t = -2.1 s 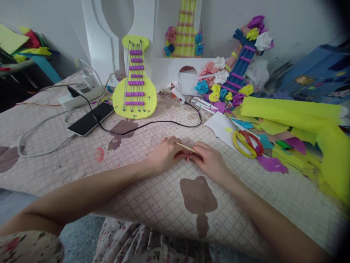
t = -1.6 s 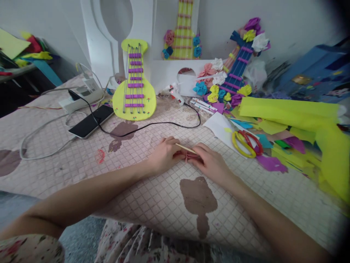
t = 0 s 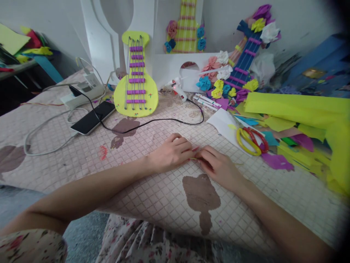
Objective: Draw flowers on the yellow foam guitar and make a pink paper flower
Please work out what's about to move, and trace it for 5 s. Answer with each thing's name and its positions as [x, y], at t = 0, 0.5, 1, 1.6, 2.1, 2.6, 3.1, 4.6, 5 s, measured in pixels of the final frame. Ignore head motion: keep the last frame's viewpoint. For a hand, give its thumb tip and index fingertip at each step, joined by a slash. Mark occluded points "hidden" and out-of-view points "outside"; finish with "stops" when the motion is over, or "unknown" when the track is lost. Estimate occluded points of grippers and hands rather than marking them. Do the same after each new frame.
left hand: [191, 158]/[192, 157] [191, 157]/[191, 157] [190, 157]/[192, 157] [186, 156]/[186, 153] [183, 153]/[188, 156] [186, 151]/[187, 157] [187, 150]/[188, 155] [193, 155]/[189, 156] [190, 155]/[188, 156]
right hand: [200, 161]/[195, 160] [196, 164]/[193, 158] [197, 161]/[193, 159] [198, 160]/[194, 160] [199, 160]/[195, 162] [198, 158]/[192, 157] [192, 161]/[191, 155] [196, 158]/[194, 161] [195, 159]/[192, 158]

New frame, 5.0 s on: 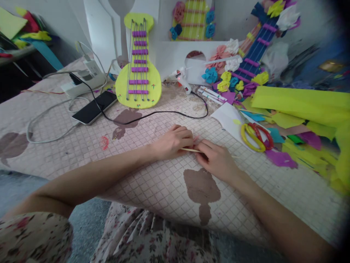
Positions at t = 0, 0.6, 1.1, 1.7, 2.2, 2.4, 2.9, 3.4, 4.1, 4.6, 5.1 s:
thin wooden skewer: [194, 150] [193, 148] [193, 148] [193, 148] [192, 148] [193, 148] [193, 148] [236, 155] [236, 155] [236, 155] [234, 153]

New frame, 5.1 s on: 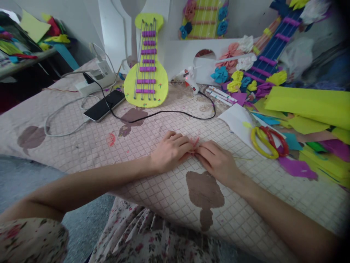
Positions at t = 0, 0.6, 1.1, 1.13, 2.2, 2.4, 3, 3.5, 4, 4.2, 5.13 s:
thin wooden skewer: [242, 158] [241, 159] [239, 158] [239, 158] [240, 160] [239, 161] [200, 154] [198, 155] [226, 149] [233, 134] [213, 123]
pink paper flower: [195, 145] [195, 146] [195, 145] [195, 145] [194, 147] [192, 146] [192, 147] [192, 148] [192, 147] [189, 144] [170, 135]
left hand: [193, 152]/[192, 151] [192, 152]/[190, 150] [194, 151]/[191, 151] [194, 151]/[191, 151] [192, 151]/[188, 152] [192, 152]/[188, 151] [191, 151]/[188, 151] [192, 152]/[188, 152] [192, 151]/[189, 151] [187, 149]/[185, 150] [166, 137]/[167, 140]
right hand: [198, 155]/[195, 154] [198, 153]/[194, 151] [198, 154]/[195, 153] [198, 154]/[195, 153] [197, 155]/[195, 157] [197, 154]/[195, 156] [200, 157]/[199, 158] [205, 159]/[203, 160] [232, 152]/[232, 154] [240, 142]/[238, 143] [186, 88]/[189, 87]

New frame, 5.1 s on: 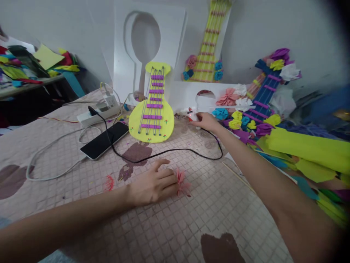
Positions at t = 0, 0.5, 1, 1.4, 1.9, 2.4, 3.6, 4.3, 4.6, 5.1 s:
white hot glue gun: [191, 114] [220, 117] [226, 178] [215, 181] [213, 181] [214, 181] [219, 154] [209, 128] stops
right hand: [190, 123]/[194, 121] [217, 129]/[221, 134] [230, 197]/[227, 188] [222, 199]/[230, 203] [221, 200]/[228, 204] [222, 200]/[232, 205] [218, 166]/[220, 165] [208, 137]/[208, 133] [216, 144]/[220, 139] [187, 191]/[185, 192]

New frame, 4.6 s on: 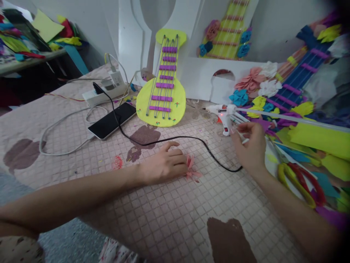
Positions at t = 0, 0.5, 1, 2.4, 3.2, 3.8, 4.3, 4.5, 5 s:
right hand: [232, 131]/[237, 126] [196, 176]/[194, 178] [195, 175]/[193, 176] [195, 175]/[192, 176] [195, 175]/[193, 176] [195, 173]/[193, 172] [195, 172]/[193, 169] stops

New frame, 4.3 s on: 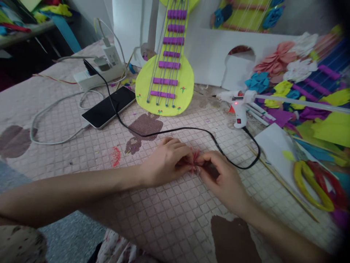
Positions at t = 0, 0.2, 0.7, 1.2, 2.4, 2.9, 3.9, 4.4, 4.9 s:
white hot glue gun: [238, 102] [238, 102] [238, 102] [238, 102] [238, 102] [238, 102] [276, 108] [260, 156] [241, 156]
right hand: [201, 167]/[198, 165] [201, 168]/[198, 165] [199, 168]/[197, 163] [206, 164]/[205, 160] [233, 159]/[237, 160] [254, 159]/[248, 156] [255, 119]/[258, 133] [247, 171]/[247, 164] [234, 169]/[236, 163]

